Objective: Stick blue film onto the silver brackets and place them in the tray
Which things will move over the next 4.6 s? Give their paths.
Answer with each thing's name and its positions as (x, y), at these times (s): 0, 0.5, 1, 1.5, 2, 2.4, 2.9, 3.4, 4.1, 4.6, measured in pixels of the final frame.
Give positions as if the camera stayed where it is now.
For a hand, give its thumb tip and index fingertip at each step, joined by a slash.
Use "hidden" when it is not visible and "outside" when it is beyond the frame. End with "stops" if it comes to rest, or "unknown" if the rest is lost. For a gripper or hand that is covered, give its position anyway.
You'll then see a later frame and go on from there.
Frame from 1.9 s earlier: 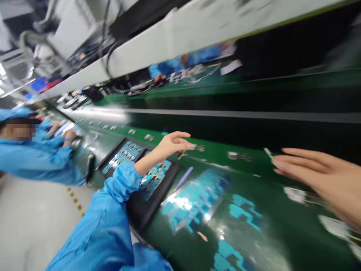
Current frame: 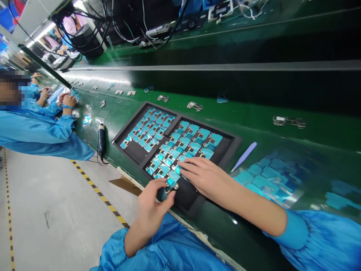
silver bracket covered with blue film: (164, 193) (186, 188) (184, 189) (177, 189) (183, 188) (181, 188) hidden hidden hidden hidden
left hand: (172, 193)/(168, 187) (190, 192)/(184, 184) (183, 203)/(180, 188) (167, 199)/(169, 190) (186, 214)/(188, 199) (188, 213)/(190, 193) unknown
right hand: (188, 175)/(180, 174) (200, 185)/(194, 182) (190, 190)/(191, 189) (180, 185)/(169, 177) (191, 180)/(184, 179) (191, 180)/(183, 176) outside outside outside outside

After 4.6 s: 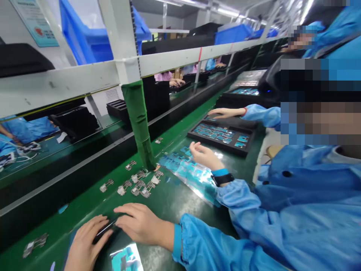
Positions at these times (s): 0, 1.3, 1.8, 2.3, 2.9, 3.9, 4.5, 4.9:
silver metal bracket: hidden (113, 183) (126, 204) (125, 206) (129, 208) stops
blue film piece: (105, 229) (126, 190) (126, 190) (126, 197) (127, 207) stops
left hand: (109, 234)/(108, 225) (113, 190)/(111, 183) (122, 208)/(124, 199) (121, 206)/(121, 202) (120, 211)/(127, 200) stops
right hand: (120, 225)/(116, 225) (132, 193)/(134, 190) (133, 194)/(136, 190) (132, 197)/(136, 193) (132, 201)/(136, 197) (132, 201)/(136, 198) (132, 200)/(135, 198) (134, 199)/(135, 197)

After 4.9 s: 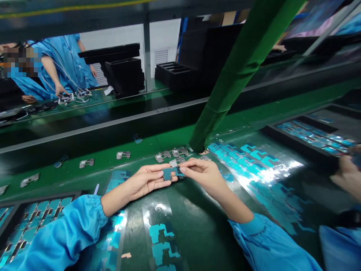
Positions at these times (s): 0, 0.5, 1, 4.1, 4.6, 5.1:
silver metal bracket: (173, 174) (173, 174) (171, 174) outside outside outside
blue film piece: (171, 173) (172, 174) (171, 173) outside outside outside
left hand: (164, 174)/(172, 166) (165, 174)/(171, 166) (167, 174)/(168, 167) outside unknown
right hand: (180, 169)/(179, 168) (180, 169)/(179, 168) (173, 174)/(172, 163) (165, 189)/(162, 185) (166, 181)/(160, 181) (166, 177)/(162, 178)

